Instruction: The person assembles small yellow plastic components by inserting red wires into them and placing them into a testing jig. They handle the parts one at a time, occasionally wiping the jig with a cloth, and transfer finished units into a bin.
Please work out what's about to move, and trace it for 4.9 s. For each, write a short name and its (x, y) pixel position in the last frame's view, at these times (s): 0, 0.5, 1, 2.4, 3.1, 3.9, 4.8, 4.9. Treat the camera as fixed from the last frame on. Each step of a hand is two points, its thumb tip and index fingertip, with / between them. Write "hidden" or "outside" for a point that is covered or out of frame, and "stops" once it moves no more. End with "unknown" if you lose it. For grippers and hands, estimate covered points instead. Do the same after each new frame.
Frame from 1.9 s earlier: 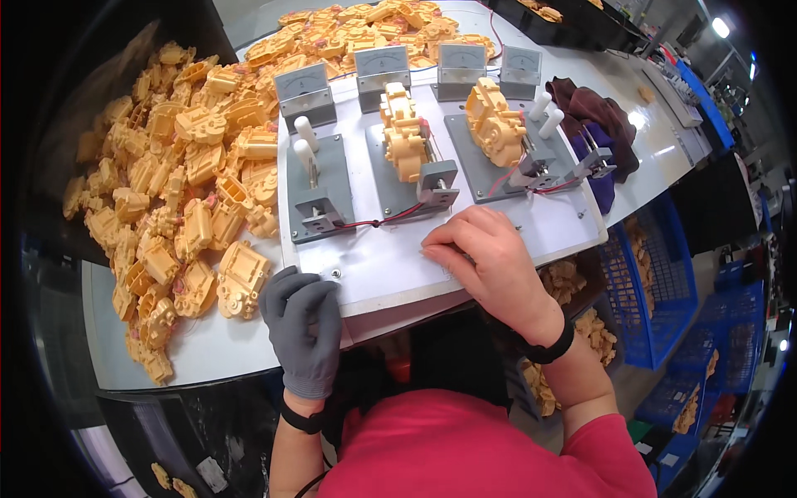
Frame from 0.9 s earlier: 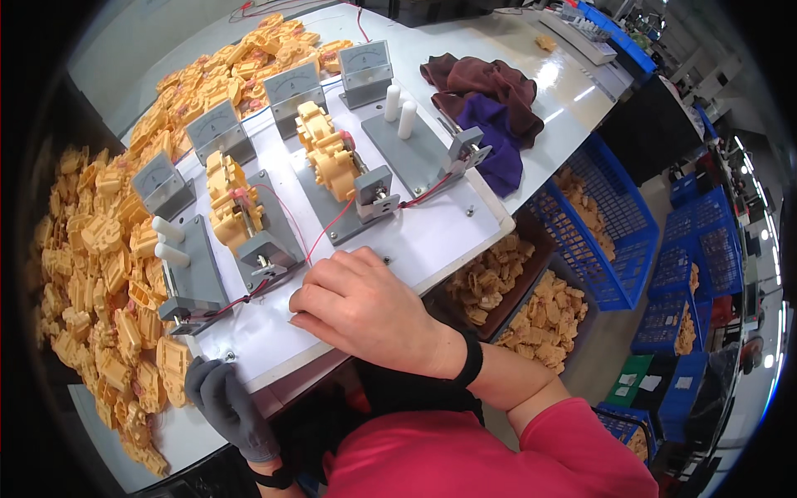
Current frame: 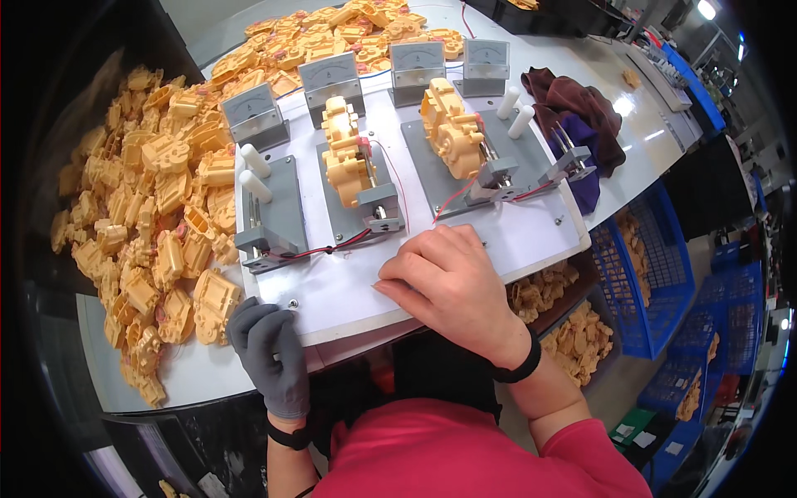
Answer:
yellow plastic gearbox with red wire: (346, 153) (346, 153) (346, 153) hidden (521, 341) hidden hidden hidden
left hand: (287, 328)/(287, 315) (286, 327)/(287, 316) (287, 325)/(288, 314) (333, 178)/(353, 163) (367, 382)/(369, 328) (310, 333)/(310, 314) (314, 338)/(314, 320) (315, 338)/(315, 319)
right hand: (387, 286)/(393, 277) (388, 288)/(393, 280) (388, 282)/(396, 276) (358, 275)/(368, 238) (520, 341)/(512, 330) (515, 266)/(516, 252) (484, 250)/(488, 240) (484, 250)/(486, 240)

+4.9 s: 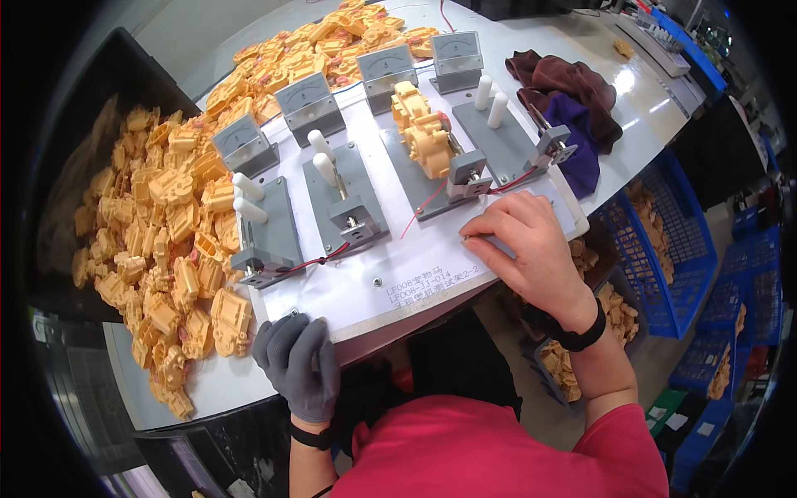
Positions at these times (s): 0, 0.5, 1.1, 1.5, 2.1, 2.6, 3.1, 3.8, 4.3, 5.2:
right hand: (474, 245)/(475, 235) (473, 248)/(473, 234) (474, 245)/(473, 235) (472, 249)/(475, 240) (472, 248)/(474, 239) (473, 248)/(473, 240) (474, 247)/(475, 240) (473, 245)/(476, 236) (473, 246)/(478, 236) (495, 236)/(498, 231)

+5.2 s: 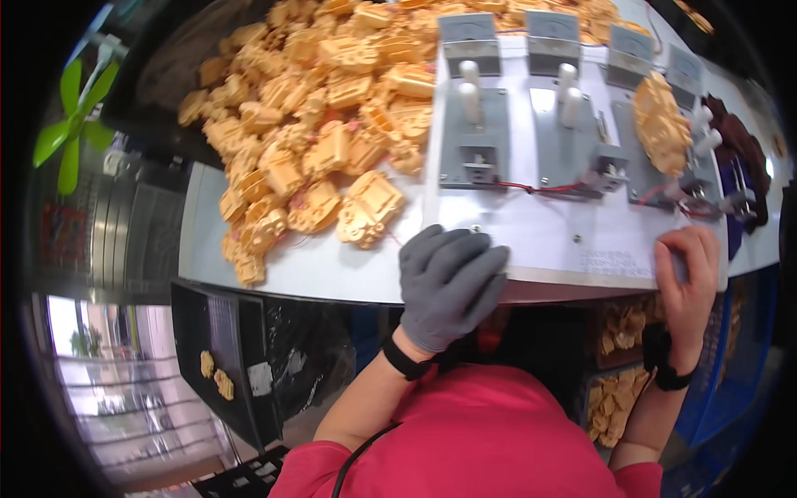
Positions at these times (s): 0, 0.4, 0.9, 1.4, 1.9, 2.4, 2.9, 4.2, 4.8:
left hand: (491, 271)/(498, 251) (497, 271)/(503, 250) (490, 271)/(494, 251) (477, 272)/(488, 253) (485, 271)/(490, 253) (484, 271)/(489, 252) (468, 266)/(476, 250) (455, 232)/(447, 224) (460, 229)/(450, 221)
right hand: (664, 249)/(670, 246) (666, 247)/(670, 241) (659, 243)/(664, 240) (655, 243)/(661, 238) (653, 244)/(658, 234) (648, 247)/(656, 240) (659, 242)/(671, 235) (647, 236)/(683, 193) (647, 237)/(671, 219)

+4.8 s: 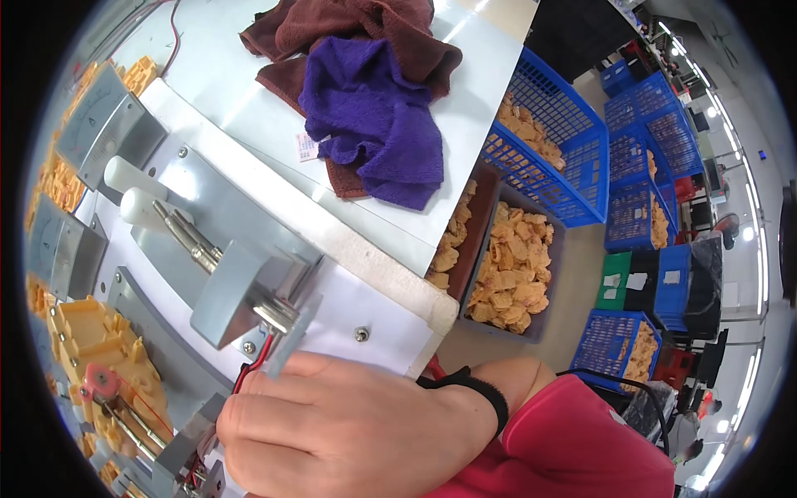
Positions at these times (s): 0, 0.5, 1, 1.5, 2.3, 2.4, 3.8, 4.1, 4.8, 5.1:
yellow plastic gearbox with red wire: (107, 373) (107, 373) (107, 373) (107, 373) (107, 373) (107, 373) (107, 373) (269, 416) (430, 404) (505, 311)
left hand: outside outside outside outside outside outside outside (139, 378)/(137, 329) outside/(360, 485) outside
right hand: (262, 483)/(245, 455) (280, 464)/(268, 449) (284, 456)/(280, 442) (281, 453)/(274, 441) (281, 454)/(272, 447) (282, 456)/(268, 449) (259, 472)/(191, 434) (244, 464)/(212, 442) (433, 424)/(420, 386) (499, 316)/(506, 307)

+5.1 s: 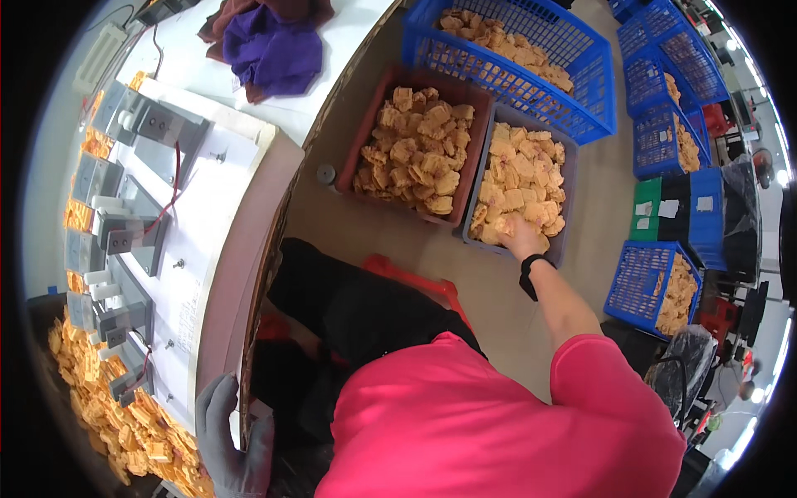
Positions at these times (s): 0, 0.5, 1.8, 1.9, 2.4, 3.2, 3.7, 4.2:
left hand: (261, 424)/(229, 380) (238, 417)/(214, 392) outside/(153, 462) (150, 491)/(134, 445) unknown
right hand: (499, 232)/(508, 223) (527, 232)/(531, 237) (430, 240)/(425, 235) (445, 255)/(440, 250) (539, 350)/(532, 345) (553, 288)/(548, 277) (520, 222)/(516, 211) (509, 236)/(507, 220)

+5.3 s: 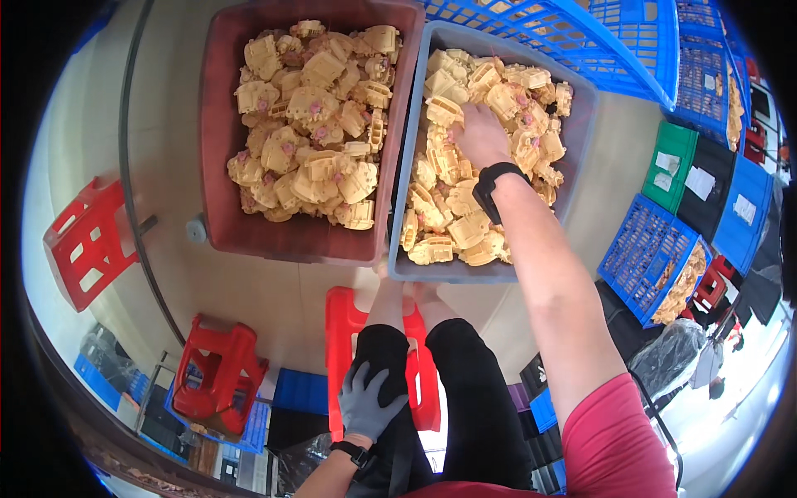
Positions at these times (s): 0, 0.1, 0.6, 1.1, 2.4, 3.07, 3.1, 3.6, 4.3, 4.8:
yellow plastic gearbox: (446, 112) (453, 102) (489, 136) stops
yellow plastic gearbox with pink gear: hidden hidden (510, 216) (510, 216) (525, 210) (536, 169) (544, 162) hidden hidden hidden
right hand: (454, 126)/(464, 108) (457, 118)/(472, 107) (535, 114)/(535, 87) (531, 136)/(550, 119) (498, 223)/(515, 213) (538, 174)/(549, 169) (545, 167)/(556, 163) (538, 127)/(551, 107) (506, 113)/(510, 85) (493, 134)/(512, 98)

